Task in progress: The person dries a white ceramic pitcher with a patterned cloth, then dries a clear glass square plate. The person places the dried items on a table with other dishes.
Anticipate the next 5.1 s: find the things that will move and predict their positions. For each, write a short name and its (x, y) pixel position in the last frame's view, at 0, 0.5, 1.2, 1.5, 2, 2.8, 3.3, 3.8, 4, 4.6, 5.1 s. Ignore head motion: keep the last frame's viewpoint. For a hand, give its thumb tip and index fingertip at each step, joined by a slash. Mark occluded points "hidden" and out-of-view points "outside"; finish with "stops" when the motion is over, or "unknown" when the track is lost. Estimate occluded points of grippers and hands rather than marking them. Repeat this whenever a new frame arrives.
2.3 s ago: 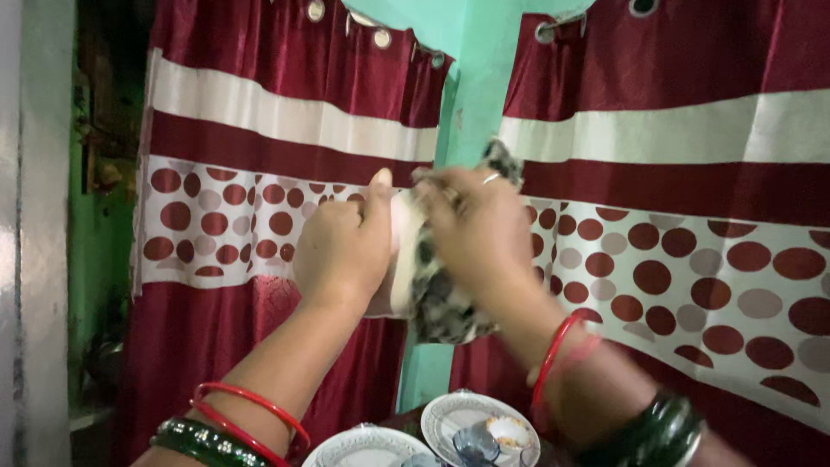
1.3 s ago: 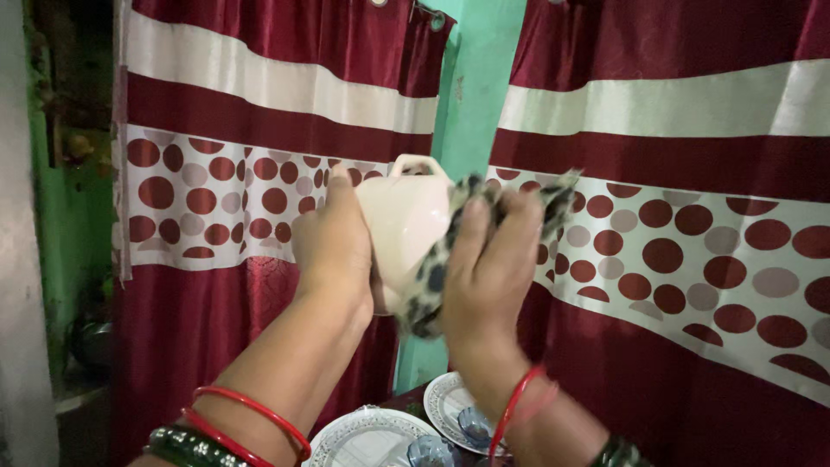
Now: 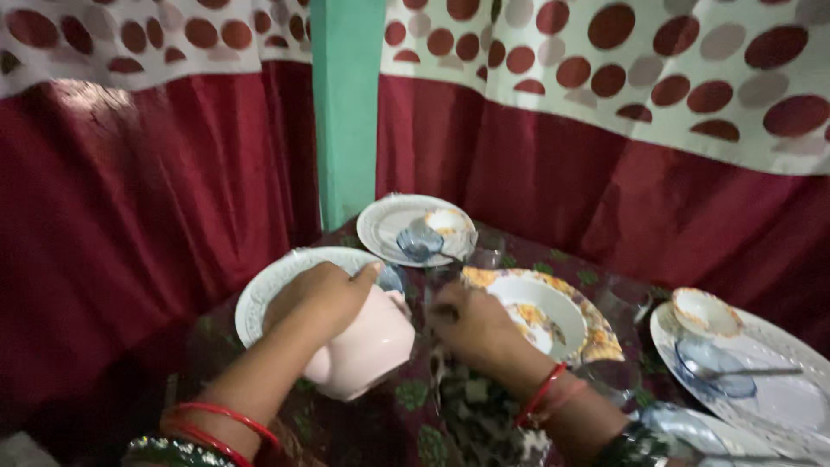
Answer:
white ceramic pitcher: (363, 344) (392, 385) (369, 429) (386, 415) (369, 283) (550, 212) (594, 191) (563, 255) (551, 266) (561, 254) (569, 249)
leopard-print cloth: (477, 409) outside (425, 388) (426, 411) (506, 377) (517, 357) hidden hidden hidden hidden hidden
clear drinking glass: (622, 309) (622, 309) (622, 309) (622, 309) (622, 309) (622, 309) (622, 309) (622, 309) (622, 309) (622, 309) (621, 289)
left hand: (377, 263)/(343, 295) (391, 322)/(361, 349) (370, 354)/(362, 365) (389, 349)/(378, 378) (398, 258)/(377, 260) (512, 263)/(521, 242) (547, 203)/(529, 188) (526, 231)/(509, 217) (526, 236)/(509, 222) (521, 241)/(504, 226) (532, 239)/(516, 225)
right hand: (428, 315)/(434, 310) (492, 447)/(496, 430) (400, 356)/(410, 346) (417, 352)/(424, 351) (469, 376)/(476, 372) (555, 265)/(549, 239) (581, 231)/(585, 216) (561, 286)/(563, 279) (554, 296)/(550, 291) (567, 276)/(562, 261) (615, 330)/(589, 293)

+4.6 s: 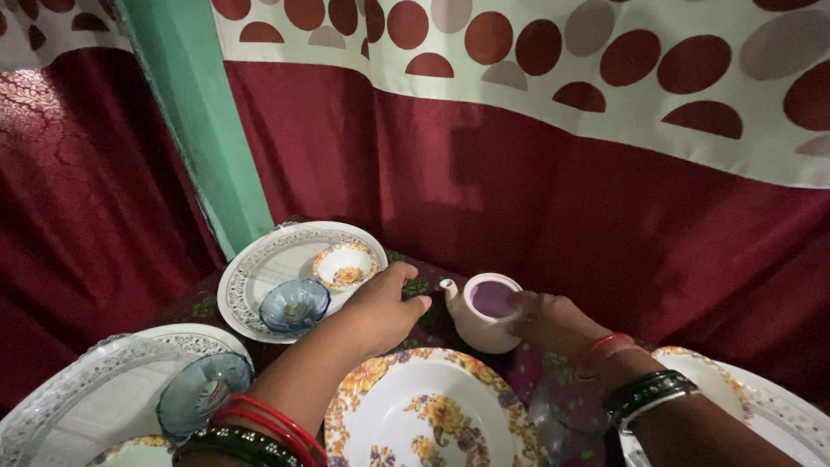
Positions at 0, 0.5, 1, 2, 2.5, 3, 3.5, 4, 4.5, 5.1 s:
clear drinking glass: hidden hidden (379, 330) (397, 314) (427, 319) (416, 326) (414, 327) (393, 328) (403, 325) (399, 320)
clear drinking glass: (567, 413) (565, 396) (565, 385) (569, 404) (570, 406) stops
left hand: (427, 301)/(411, 271) (433, 305)/(419, 274) (389, 317)/(374, 283) (401, 338)/(387, 278) (430, 342)/(419, 311) (357, 279)/(359, 260) (338, 348)/(340, 316) (378, 353)/(377, 298) (397, 350)/(396, 299) (397, 347)/(391, 297)
right hand: (512, 326)/(509, 300) (574, 414)/(541, 353) (598, 358)/(602, 362) (574, 421)/(561, 353) (583, 427)/(584, 390) (554, 397)/(552, 381) (427, 338)/(429, 328) (450, 324)/(459, 286) (490, 334)/(504, 265) (482, 338)/(508, 286)

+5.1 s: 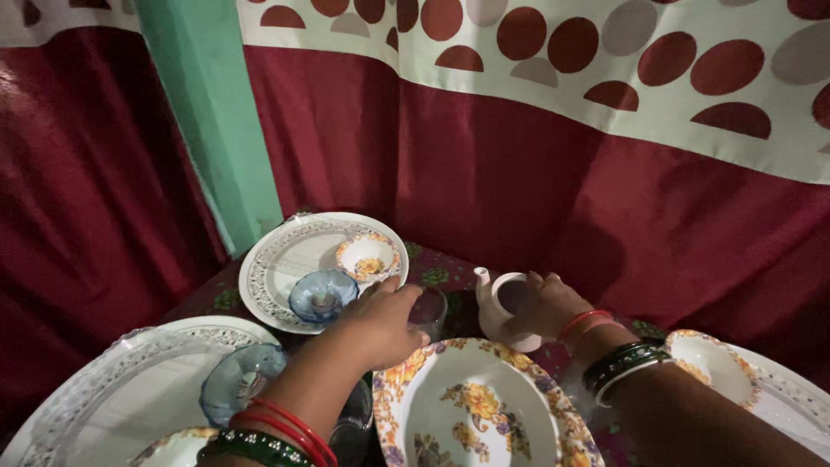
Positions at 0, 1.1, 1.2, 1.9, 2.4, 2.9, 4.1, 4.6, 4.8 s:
clear glass square plate: hidden hidden hidden outside outside outside (439, 217) (469, 243) (454, 265)
clear drinking glass: (425, 315) (409, 323) stops
left hand: (423, 342)/(412, 291) outside/(351, 428) outside/(340, 436) outside outside outside (348, 241)/(334, 209) (390, 281)/(395, 275) (376, 307)/(388, 300)
right hand: (500, 330)/(522, 279) outside outside outside outside outside (507, 202)/(503, 193) (515, 221)/(520, 220) (490, 234)/(498, 234)

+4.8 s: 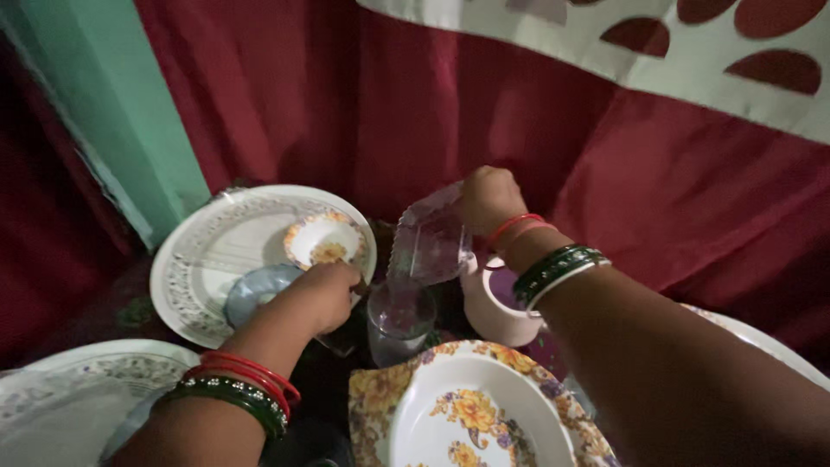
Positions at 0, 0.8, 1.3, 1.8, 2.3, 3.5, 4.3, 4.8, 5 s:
white ceramic pitcher: (497, 305) (509, 311) (526, 310) (524, 307) (535, 303) stops
clear glass square plate: (432, 240) (417, 264) (413, 263) (414, 263) (424, 266) (421, 270) (421, 286) stops
clear drinking glass: (399, 323) (399, 323) (399, 323) (399, 323) (399, 323) (403, 303) (387, 339) (372, 333) (372, 333)
left hand: (343, 298)/(357, 287) (359, 303)/(362, 292) (353, 293)/(369, 286) (374, 245)/(383, 242) (357, 273)/(366, 271) (418, 344)/(386, 265) (378, 365)/(371, 285) (300, 284)/(301, 253) (167, 270)/(164, 251)
right hand: (468, 201)/(477, 199) (469, 319)/(479, 262) (499, 328)/(495, 254) (488, 313)/(495, 247) (451, 321)/(445, 302) (420, 306)/(400, 294) (418, 331)/(403, 323) (475, 289)/(464, 279) (500, 271)/(484, 266)

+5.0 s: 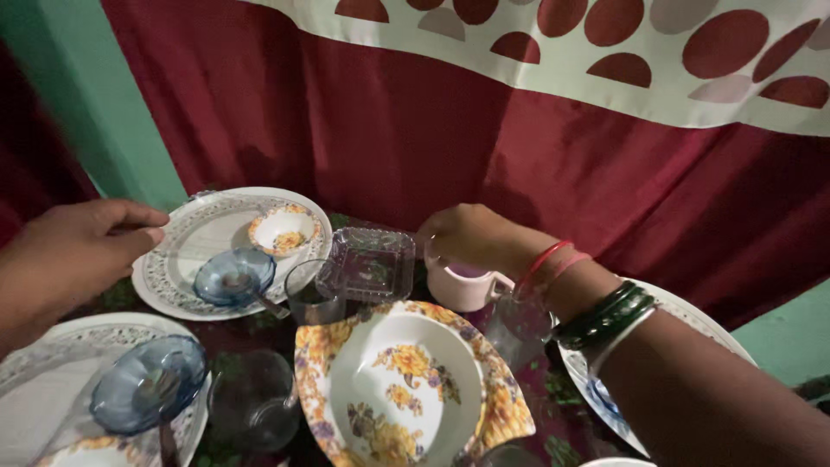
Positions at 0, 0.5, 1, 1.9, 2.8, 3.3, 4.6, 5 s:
clear glass square plate: (39, 389) (39, 389) (6, 403) outside (273, 411) outside outside outside
left hand: (154, 238)/(154, 227) (45, 280)/(54, 274) outside outside outside/(168, 453) outside outside outside
right hand: (436, 247)/(426, 245) (356, 278)/(342, 260) (87, 393)/(89, 375) outside (376, 333)/(360, 323) (391, 395)/(387, 400) outside outside

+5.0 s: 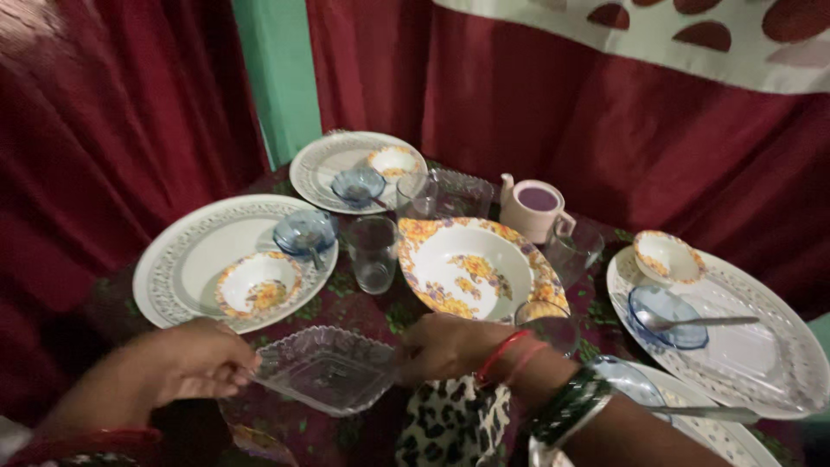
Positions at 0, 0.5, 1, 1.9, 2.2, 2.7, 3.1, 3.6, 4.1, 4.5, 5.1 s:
clear glass square plate: (324, 370) (278, 191) (310, 287) (293, 345) (293, 345) (293, 345) (293, 345) (293, 345) (293, 345) hidden hidden
large white plate with patterned rim: (233, 263) (233, 263) (233, 263) (241, 264) (254, 267) (261, 274) (260, 272) (256, 265) (265, 260) stops
left hand: (256, 358)/(254, 362) (154, 134)/(222, 174) (226, 255)/(239, 275) (141, 258)/(162, 259) (156, 284)/(161, 267) (172, 307)/(181, 283) (162, 299)/(171, 279) (170, 295)/(180, 284) (171, 247)/(182, 245) (208, 75)/(217, 61) (293, 158)/(304, 144)
right hand: (407, 377)/(403, 366) (372, 170)/(355, 190) (384, 288)/(386, 291) (327, 299)/(319, 286) (313, 296)/(314, 280) (303, 298)/(308, 277) (314, 299)/(336, 285) (297, 303)/(317, 294) (290, 295)/(299, 282) (377, 91)/(385, 101) (422, 176)/(426, 175)

